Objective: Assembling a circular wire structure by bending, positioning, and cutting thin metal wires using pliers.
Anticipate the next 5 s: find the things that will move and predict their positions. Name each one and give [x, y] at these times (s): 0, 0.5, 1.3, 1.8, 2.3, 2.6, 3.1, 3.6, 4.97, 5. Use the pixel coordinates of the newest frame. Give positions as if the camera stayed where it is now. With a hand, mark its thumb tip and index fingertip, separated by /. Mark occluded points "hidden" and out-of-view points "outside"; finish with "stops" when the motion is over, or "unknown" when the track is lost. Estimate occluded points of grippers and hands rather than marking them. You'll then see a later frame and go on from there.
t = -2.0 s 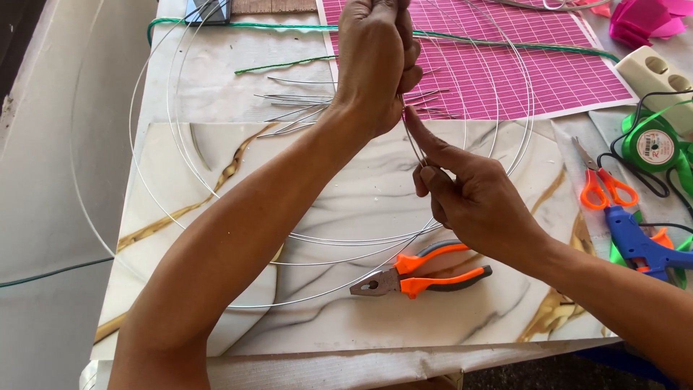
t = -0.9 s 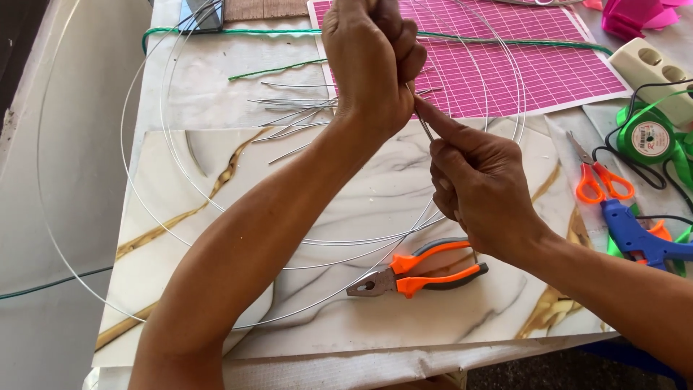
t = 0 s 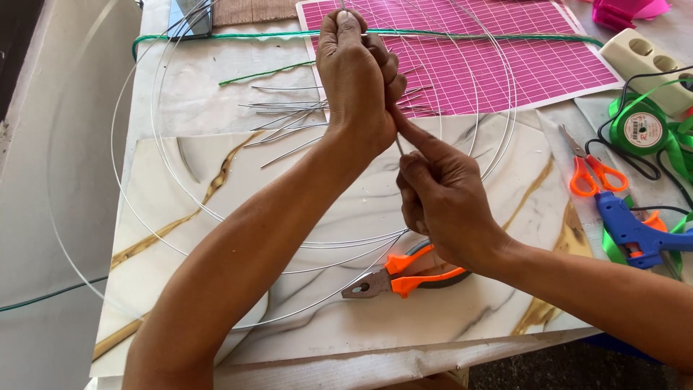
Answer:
orange-handled pliers: [407, 275] [407, 275] [496, 219] [457, 186] [444, 183] [434, 180] [433, 179] [437, 183] [446, 248] [446, 248]
large coil of silver wire: [303, 139] [302, 132] [296, 124] [299, 120] [311, 117] [314, 116] [317, 114] [321, 117] [330, 109] [330, 109]
straight length of silver wire: [398, 143] [343, 144] [290, 196] [302, 210] [324, 210] [329, 212] [331, 214] [334, 216] [339, 207] [333, 210]
left hand: [353, 18]/[361, 35] [335, 15]/[335, 40] [350, 82]/[346, 118] [359, 139]/[355, 167] [377, 156]/[373, 182] [381, 164]/[381, 189] [389, 171]/[399, 184] [394, 175]/[391, 200] [387, 168]/[380, 179] [380, 162]/[376, 172]
right hand: [403, 159]/[391, 109] [426, 319]/[397, 248] [493, 253]/[468, 244] [448, 215]/[431, 208] [442, 221]/[423, 211] [435, 215]/[417, 202] [415, 196]/[417, 199] [409, 210]/[422, 203] [409, 173]/[411, 176] [410, 171]/[412, 173]

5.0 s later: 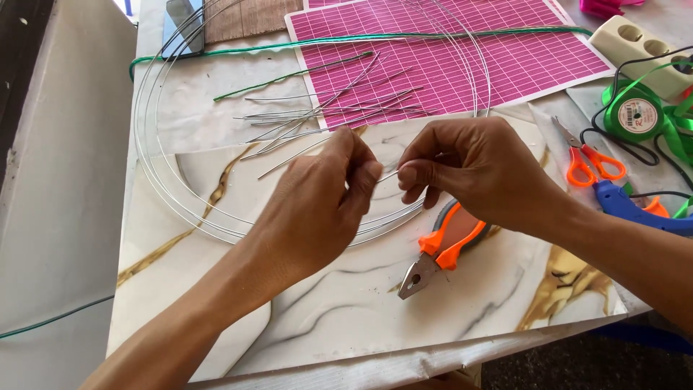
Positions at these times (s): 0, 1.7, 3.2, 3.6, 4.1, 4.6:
large coil of silver wire: [312, 117] [312, 117] [293, 167] [273, 197] stops
straight length of silver wire: [325, 214] hidden hidden [396, 213] [363, 202] [379, 179]
left hand: [368, 165]/[365, 175] [209, 47]/[227, 60] outside [363, 244]/[398, 212] [357, 196]/[351, 194] [292, 189]/[308, 202]
right hand: [399, 171]/[402, 174] [484, 11]/[472, 8] [460, 179]/[462, 181] [468, 299]/[471, 283] [480, 262]/[467, 255] [586, 150]/[548, 132]

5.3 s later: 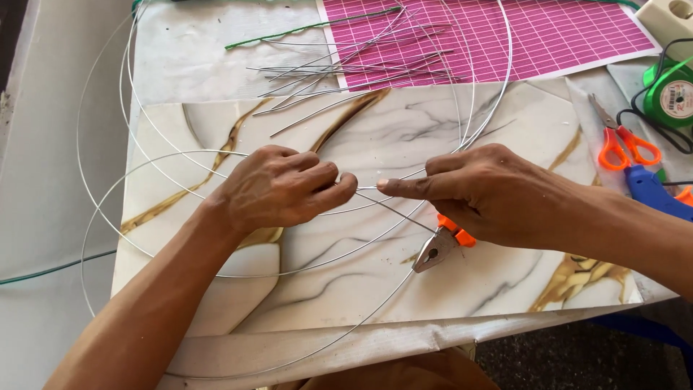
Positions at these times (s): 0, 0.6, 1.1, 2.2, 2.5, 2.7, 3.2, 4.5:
straight length of silver wire: [374, 187] [362, 192] [354, 191] [396, 169] [427, 181] [432, 177] [432, 168] [413, 188]
left hand: [344, 170]/[340, 182] [326, 162]/[336, 183] [329, 162]/[332, 182] [259, 117]/[270, 152] [286, 131]/[289, 161] [292, 129]/[295, 159] [301, 132]/[296, 164] [377, 174]/[371, 163]
right hand: [430, 192]/[379, 184] [471, 210]/[429, 200] [533, 244]/[488, 223] [632, 296]/[604, 286] [678, 250]/[680, 181] [601, 228]/[627, 180] [594, 213]/[627, 193] [469, 197]/[459, 193]

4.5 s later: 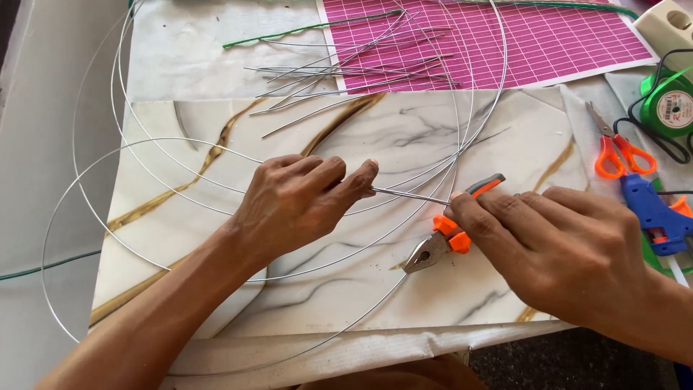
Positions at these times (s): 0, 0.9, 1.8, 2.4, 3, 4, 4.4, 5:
straight length of silver wire: [412, 195] [423, 191] [429, 195] [426, 189] [423, 169] [458, 203] [472, 190] [472, 192]
left hand: [375, 179]/[369, 169] [363, 165]/[349, 173] [343, 164]/[347, 179] [354, 170]/[358, 181] [334, 153]/[345, 163] [338, 174]/[359, 189] [330, 175]/[359, 190] [359, 181]/[365, 196]
right hand: [468, 206]/[457, 202] [536, 231]/[507, 199] [534, 237]/[504, 202] [488, 192]/[480, 180] [488, 177]/[430, 151] [460, 207]/[392, 187] [419, 191]/[386, 176] [406, 189]/[395, 190]

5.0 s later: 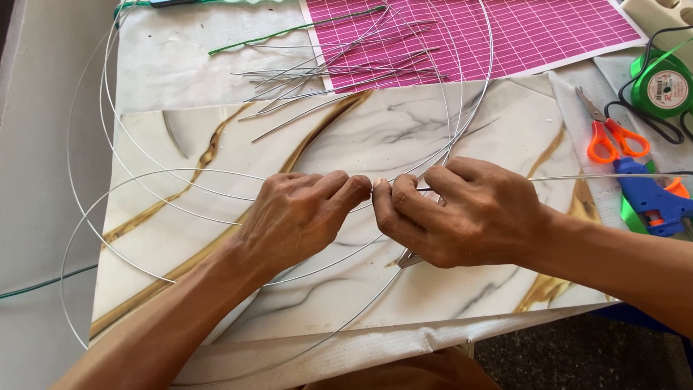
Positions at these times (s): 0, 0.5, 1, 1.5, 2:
straight length of silver wire: [460, 184] [458, 160] [462, 134] [481, 153] hidden
left hand: [349, 180]/[355, 195] [330, 167]/[354, 172] [377, 159]/[406, 140] [409, 151]/[429, 132] unknown
right hand: [393, 185]/[383, 187] [411, 159]/[395, 162] [432, 128]/[422, 127] [482, 136]/[462, 162] [447, 252]/[446, 209]

